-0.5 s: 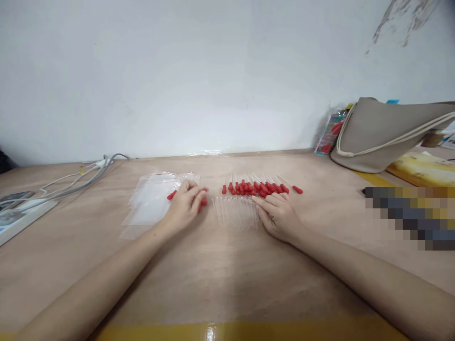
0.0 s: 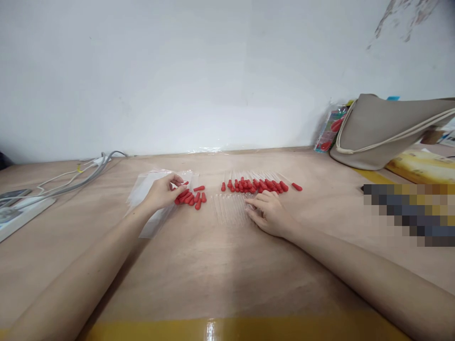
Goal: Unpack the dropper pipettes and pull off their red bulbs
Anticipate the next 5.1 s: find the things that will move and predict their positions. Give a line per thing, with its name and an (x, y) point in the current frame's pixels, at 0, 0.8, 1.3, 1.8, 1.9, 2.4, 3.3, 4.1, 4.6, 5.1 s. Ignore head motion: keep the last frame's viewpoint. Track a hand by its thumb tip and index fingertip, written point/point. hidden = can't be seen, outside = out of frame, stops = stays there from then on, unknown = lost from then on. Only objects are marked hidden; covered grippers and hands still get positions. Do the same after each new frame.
red rubber bulb: (223, 187) (224, 185) (212, 194) (228, 208) (229, 206) (229, 209) (230, 216) (185, 184) hidden hidden
clear pipette tube: (224, 176) (224, 176) (223, 185) (239, 208) (240, 207) (239, 211) (238, 216) (253, 202) hidden hidden
left hand: (186, 186)/(183, 184) (227, 189)/(220, 189) (208, 198)/(208, 200) (221, 210)/(223, 206) (223, 210)/(226, 204) (235, 212)/(239, 206) (229, 217)/(231, 218) (188, 186)/(185, 180) (218, 187)/(213, 183) (226, 182)/(225, 178)
right hand: (248, 209)/(245, 203) (251, 205)/(247, 202) (252, 204)/(251, 187) (246, 210)/(239, 201) (246, 210)/(238, 202) (246, 212)/(236, 205) (250, 217)/(239, 214) (257, 202)/(252, 201) (244, 223)/(242, 204) (248, 211)/(245, 210)

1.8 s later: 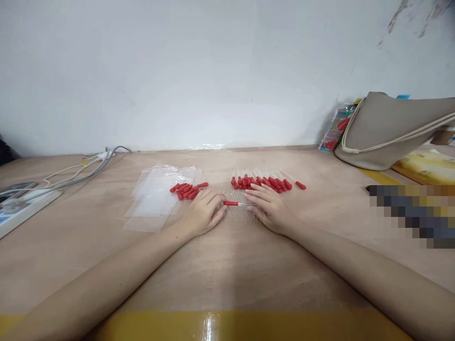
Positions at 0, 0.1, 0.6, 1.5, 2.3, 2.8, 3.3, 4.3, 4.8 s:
red rubber bulb: (232, 204) (233, 202) (233, 205) (234, 212) (189, 180) hidden hidden hidden hidden
clear pipette tube: (243, 205) (244, 203) (243, 208) (242, 212) (257, 199) hidden hidden hidden hidden
red rubber bulb: (233, 181) (233, 181) (233, 181) (233, 181) (233, 181) (233, 181) (230, 177) (232, 206) (237, 213)
clear pipette tube: hidden hidden (234, 171) (234, 171) (234, 171) (234, 171) (234, 169) (244, 207) (243, 214)
left hand: (224, 206)/(227, 202) (226, 206)/(230, 200) (238, 208)/(243, 203) (232, 214)/(234, 215) (191, 182)/(188, 176) (221, 184)/(216, 180) (229, 178)/(229, 175) (231, 212)/(236, 200) (237, 216)/(240, 212)
right hand: (249, 207)/(242, 198) (249, 207)/(241, 199) (249, 208)/(240, 201) (254, 213)/(242, 211) (260, 199)/(255, 198) (247, 220)/(245, 201) (251, 208)/(248, 207) (248, 211)/(239, 203) (248, 216)/(238, 209)

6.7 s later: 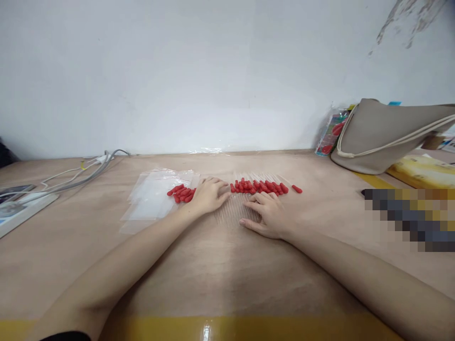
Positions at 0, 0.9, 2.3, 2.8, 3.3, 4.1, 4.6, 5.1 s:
red rubber bulb: (232, 189) (214, 196) (232, 216) (213, 203) (182, 183) hidden hidden hidden
clear pipette tube: (232, 178) (227, 187) (239, 216) (253, 205) (253, 204) hidden hidden hidden
red rubber bulb: hidden (237, 184) (237, 184) (237, 184) (237, 184) (238, 182) (222, 195) (229, 210)
clear pipette tube: hidden hidden hidden hidden hidden hidden (234, 188) (241, 210)
left hand: (230, 193)/(229, 186) (209, 199)/(211, 189) (231, 215)/(235, 213) (211, 205)/(217, 200) (183, 185)/(181, 182) (246, 178)/(238, 184) (219, 197)/(213, 200) (225, 211)/(219, 210)
right hand: (242, 221)/(243, 207) (249, 210)/(249, 190) (246, 217)/(236, 212) (258, 208)/(250, 202) (255, 206)/(251, 205) (249, 212)/(247, 206) (256, 204)/(256, 184) (244, 214)/(237, 203)

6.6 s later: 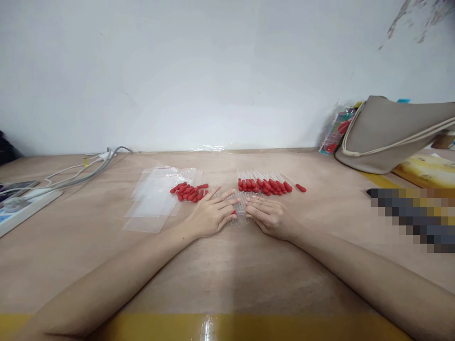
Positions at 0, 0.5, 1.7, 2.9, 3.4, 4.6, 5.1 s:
red rubber bulb: (234, 216) (195, 176) hidden hidden hidden hidden hidden
clear pipette tube: (242, 215) (258, 197) hidden hidden hidden hidden hidden
red rubber bulb: (240, 185) (240, 185) (237, 179) (230, 209) (235, 212) (179, 175) (176, 179)
clear pipette tube: hidden hidden (238, 172) (241, 211) (241, 213) (258, 201) hidden
left hand: (235, 216)/(235, 215) (194, 181)/(198, 178) (239, 180)/(237, 181) (226, 213)/(231, 208) (235, 213)/(238, 211) (183, 177)/(183, 173) (185, 175)/(184, 174)
right hand: (251, 216)/(242, 214) (263, 199)/(256, 192) (252, 216)/(248, 198) (248, 214)/(238, 201) (249, 215)/(237, 207) (263, 202)/(258, 201) (250, 215)/(251, 204)

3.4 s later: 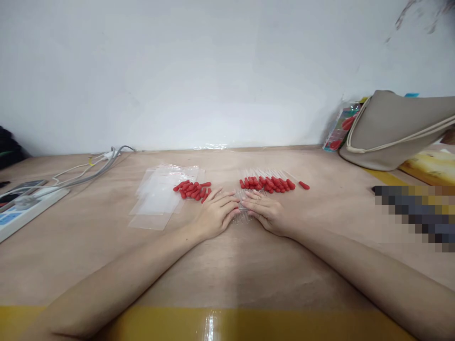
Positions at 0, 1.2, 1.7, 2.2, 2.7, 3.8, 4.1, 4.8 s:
red rubber bulb: (237, 209) (181, 173) (179, 177) hidden hidden hidden hidden hidden
clear pipette tube: (243, 210) (261, 199) hidden hidden hidden hidden hidden hidden
red rubber bulb: hidden hidden hidden (242, 179) (234, 177) (237, 206) (238, 208) (234, 212)
clear pipette tube: hidden hidden hidden hidden (239, 167) (243, 206) (244, 209) (245, 211)
left hand: (238, 210)/(240, 208) (185, 175)/(186, 171) (187, 172)/(186, 172) (246, 186)/(245, 181) (232, 184)/(235, 179) (238, 208)/(244, 204) (238, 211)/(242, 208) (230, 213)/(236, 210)
right hand: (251, 212)/(239, 205) (265, 200)/(261, 199) (253, 212)/(254, 202) (269, 194)/(268, 200) (266, 197)/(261, 190) (251, 209)/(242, 204) (251, 212)/(244, 210) (260, 212)/(251, 209)

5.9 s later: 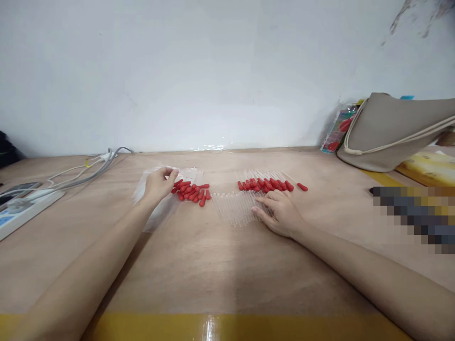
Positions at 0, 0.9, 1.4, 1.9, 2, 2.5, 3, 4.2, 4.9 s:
red rubber bulb: hidden (241, 178) (233, 210) (234, 208) (236, 210) (238, 215) (227, 214) (184, 182) hidden
clear pipette tube: hidden (248, 172) (247, 207) (245, 208) (244, 210) (244, 214) (247, 209) (255, 203) hidden
left hand: (179, 171)/(178, 173) (240, 181)/(241, 180) (222, 216)/(228, 214) (235, 214)/(239, 206) (240, 214)/(242, 208) (237, 215)/(240, 216) (227, 214)/(230, 215) (194, 180)/(189, 185) (241, 181)/(238, 182)
right hand: (255, 208)/(255, 201) (269, 197)/(275, 208) (256, 213)/(247, 195) (250, 213)/(243, 208) (250, 214)/(243, 208) (251, 218)/(242, 215) (258, 213)/(249, 210) (253, 214)/(253, 203) (267, 195)/(264, 197)

